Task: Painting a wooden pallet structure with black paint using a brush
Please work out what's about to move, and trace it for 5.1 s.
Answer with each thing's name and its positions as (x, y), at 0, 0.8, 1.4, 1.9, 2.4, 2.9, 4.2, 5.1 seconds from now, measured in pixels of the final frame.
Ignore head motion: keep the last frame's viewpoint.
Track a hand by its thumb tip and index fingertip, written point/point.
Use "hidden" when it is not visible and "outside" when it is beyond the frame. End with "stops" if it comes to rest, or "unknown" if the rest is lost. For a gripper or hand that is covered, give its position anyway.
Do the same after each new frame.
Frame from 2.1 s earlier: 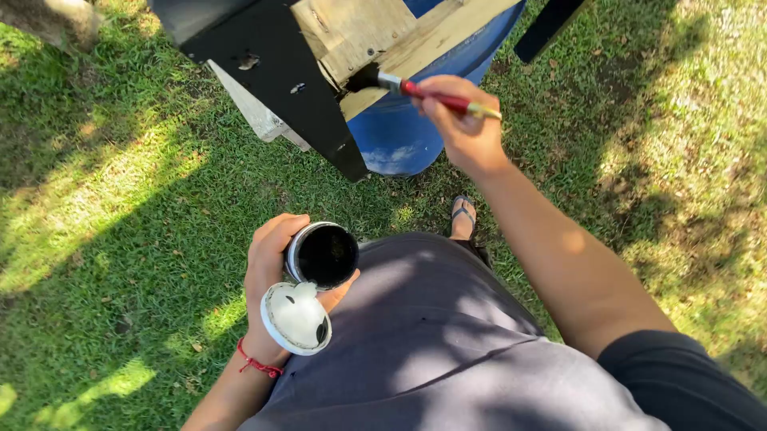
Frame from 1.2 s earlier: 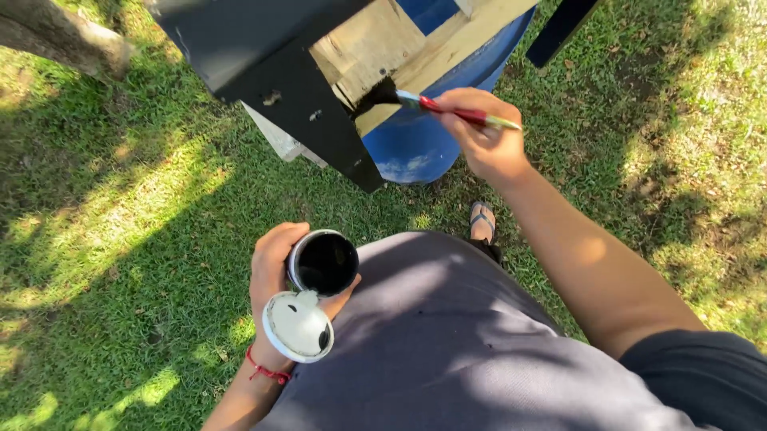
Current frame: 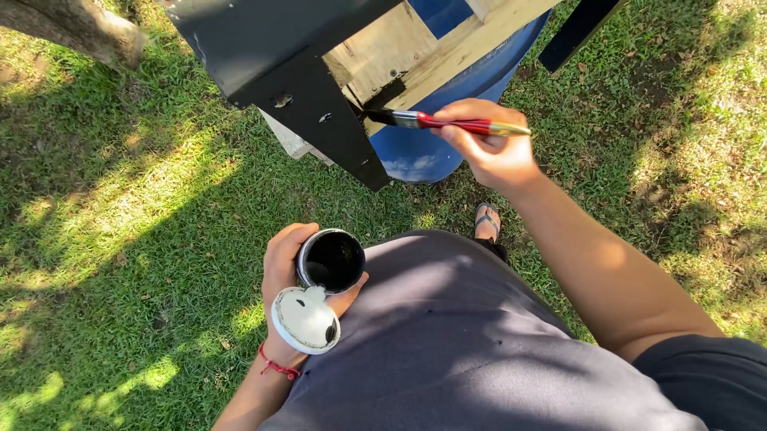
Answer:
red-handled paintbrush: (446, 123) (480, 109) (499, 73) (516, 81) (512, 93) (507, 54) (481, 122) (495, 122)
black paint jar with white flip lid: (328, 266) (347, 257) (340, 264) (334, 266) (337, 271) (351, 272) (325, 283) (262, 312)
left hand: (362, 274)/(309, 231) (380, 269)/(334, 226) (374, 276)/(326, 231) (369, 278)/(323, 236) (373, 281)/(323, 238) (386, 282)/(338, 242) (362, 289)/(310, 252) (297, 329)/(256, 276)
right hand: (440, 123)/(437, 117) (483, 110)/(474, 101) (499, 82)/(493, 69) (514, 88)/(510, 76) (510, 96)/(504, 87) (502, 67)/(499, 56) (477, 126)/(482, 121) (500, 124)/(495, 127)

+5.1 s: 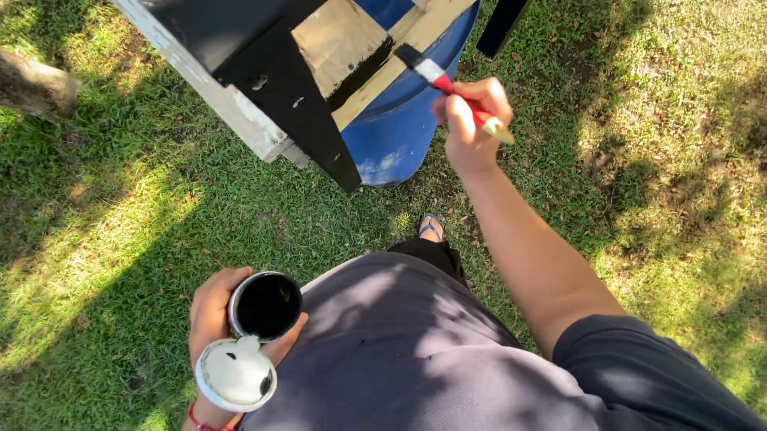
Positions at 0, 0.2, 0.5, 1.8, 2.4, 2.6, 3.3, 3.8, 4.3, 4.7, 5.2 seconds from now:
red-handled paintbrush: (453, 92) (447, 98) (447, 83) (439, 32) (446, 45) (458, 13) (452, 19) (453, 9) outside (471, 18) (463, 40)
black paint jar with white flip lid: (262, 310) (270, 308) (276, 297) (271, 310) (282, 306) (288, 300) (353, 238) (372, 188) (369, 185) (365, 182) (366, 178)
left hand: (300, 321)/(250, 275) (308, 311)/(252, 270) (314, 305)/(257, 261) (310, 317)/(256, 276) (320, 314)/(265, 274) (325, 307)/(270, 267) (386, 249)/(336, 208) (406, 198)/(353, 159) (402, 196)/(353, 155) (398, 194)/(347, 151) (398, 194)/(346, 148)
right hand: (457, 93)/(453, 97) (448, 96)/(445, 97) (453, 75)/(446, 83) (435, 16)/(438, 34) (442, 23)/(446, 47) outside/(466, 17) (448, 19)/(437, 20) (435, 9)/(425, 16) (456, 4)/(459, 19) (451, 15)/(483, 30) (448, 37)/(481, 47)

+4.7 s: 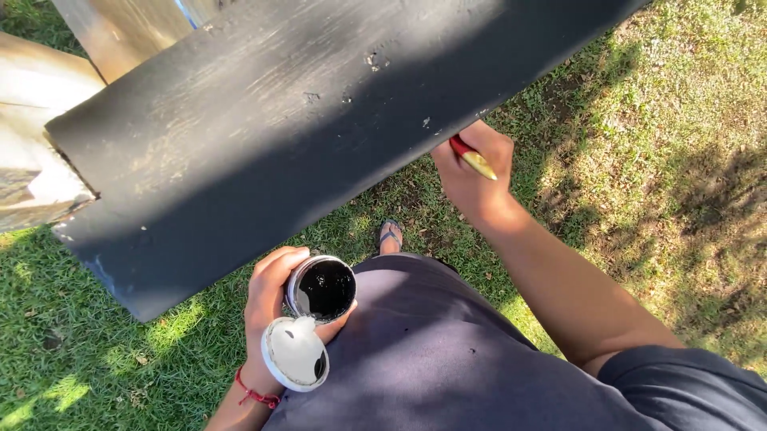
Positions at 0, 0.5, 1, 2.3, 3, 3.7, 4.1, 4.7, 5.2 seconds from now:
red-handled paintbrush: (459, 145) (446, 160) (467, 144) (482, 132) (479, 124) (480, 143) (474, 112) (471, 138) (455, 126)
black paint jar with white flip lid: (320, 293) (322, 287) (333, 287) (368, 283) (366, 287) (363, 284) (365, 285) (360, 286) (328, 291)
left hand: (351, 308)/(306, 258) (352, 305)/(306, 252) (366, 298)/(317, 253) (401, 286)/(348, 249) (401, 288)/(345, 254) (397, 286)/(338, 251) (401, 288)/(343, 252) (394, 291)/(340, 254) (361, 305)/(315, 257)
right hand: (440, 133)/(467, 163) (433, 149)/(462, 176) (451, 131)/(462, 155) (468, 125)/(458, 126) (466, 123)/(454, 125) (464, 140)/(457, 137) (466, 113)/(456, 112) (456, 134)/(454, 123) (445, 122)/(463, 146)

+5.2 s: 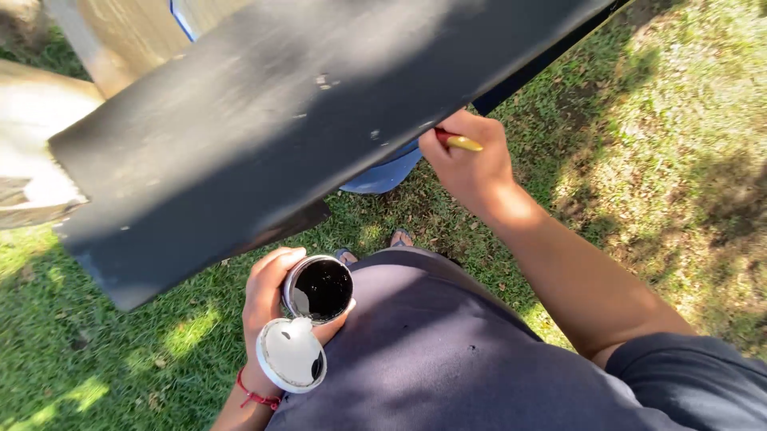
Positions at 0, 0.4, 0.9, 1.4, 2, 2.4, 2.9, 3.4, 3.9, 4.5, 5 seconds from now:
red-handled paintbrush: (441, 135) (433, 159) (414, 166) (411, 171) (397, 179) (387, 194) (393, 181) (401, 170) (408, 166) (433, 142) (470, 189)
black paint jar with white flip lid: (316, 293) (262, 324) (223, 351) (193, 356) (186, 359) (186, 361) (189, 364) (210, 362) (281, 330) (356, 295) (354, 287)
left hand: (349, 308)/(304, 261) (295, 341)/(250, 287) (251, 373)/(214, 316) (222, 375)/(176, 323) (216, 377)/(172, 325) (217, 380)/(169, 328) (220, 383)/(177, 334) (240, 382)/(209, 330) (315, 348)/(266, 296) (385, 313)/(339, 262) (382, 306)/(339, 253)
right hand: (432, 132)/(449, 155) (420, 149)/(432, 173) (386, 151)/(392, 169) (397, 165)/(407, 166) (389, 174)/(399, 190) (376, 180)/(378, 195) (377, 171)/(380, 184) (392, 159)/(384, 167) (390, 153)/(388, 161) (411, 142)/(410, 138) (459, 195)/(469, 181)

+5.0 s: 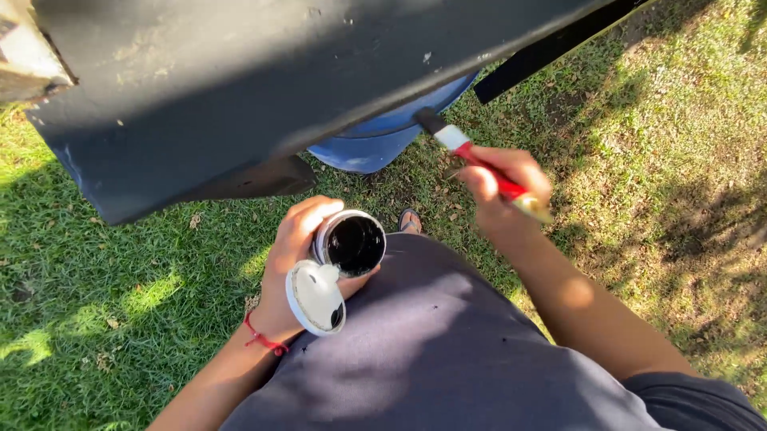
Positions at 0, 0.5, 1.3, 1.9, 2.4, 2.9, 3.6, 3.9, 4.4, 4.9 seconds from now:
red-handled paintbrush: (477, 162) (635, 267) (664, 197) (659, 115) (570, 102) (441, 113) (412, 138) (494, 112) (470, 150) (456, 125)
black paint jar with white flip lid: (349, 247) (448, 230) (527, 214) (510, 189) (460, 207) (400, 242) (339, 272) (321, 274) (327, 273) (329, 277)
left hand: (375, 270)/(338, 209) (463, 249)/(439, 187) (529, 214)/(510, 170) (523, 218)/(497, 151) (484, 229)/(448, 172) (427, 259)/(384, 206) (363, 293)/(327, 234) (347, 297)/(312, 238) (354, 294)/(313, 236) (355, 295)/(312, 239)
right hand: (467, 165)/(477, 153) (636, 295)/(624, 246) (618, 204)/(621, 195) (678, 95)/(668, 119) (575, 90)/(564, 90) (452, 104)/(434, 112) (424, 129)/(409, 136) (500, 111)/(489, 110) (458, 160)/(460, 148) (446, 134)/(445, 124)

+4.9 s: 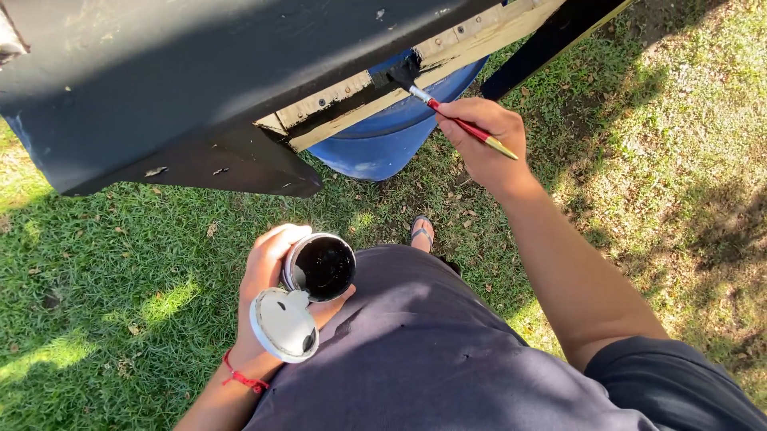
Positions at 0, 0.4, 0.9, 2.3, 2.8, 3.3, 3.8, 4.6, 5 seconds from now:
red-handled paintbrush: (451, 114) (443, 121) (534, 119) (527, 91) (432, 133) (547, 91) (432, 156) (494, 132) (455, 142)
black paint jar with white flip lid: (319, 271) (333, 263) (371, 247) (383, 264) (414, 285) (363, 311) (347, 309) (368, 315) (344, 322)
left hand: (347, 291)/(302, 232) (362, 284)/(315, 225) (401, 267)/(354, 210) (415, 282)/(368, 227) (445, 292)/(401, 255) (396, 321)/(357, 275) (381, 322)/(340, 276) (401, 324)/(358, 280) (380, 332)/(329, 290)
right hand: (441, 124)/(439, 112) (443, 138)/(439, 119) (528, 118)/(525, 115) (520, 92)/(505, 85) (430, 154)/(430, 153) (538, 94)/(527, 110) (433, 165)/(427, 166) (494, 137)/(475, 121) (456, 154)/(448, 137)

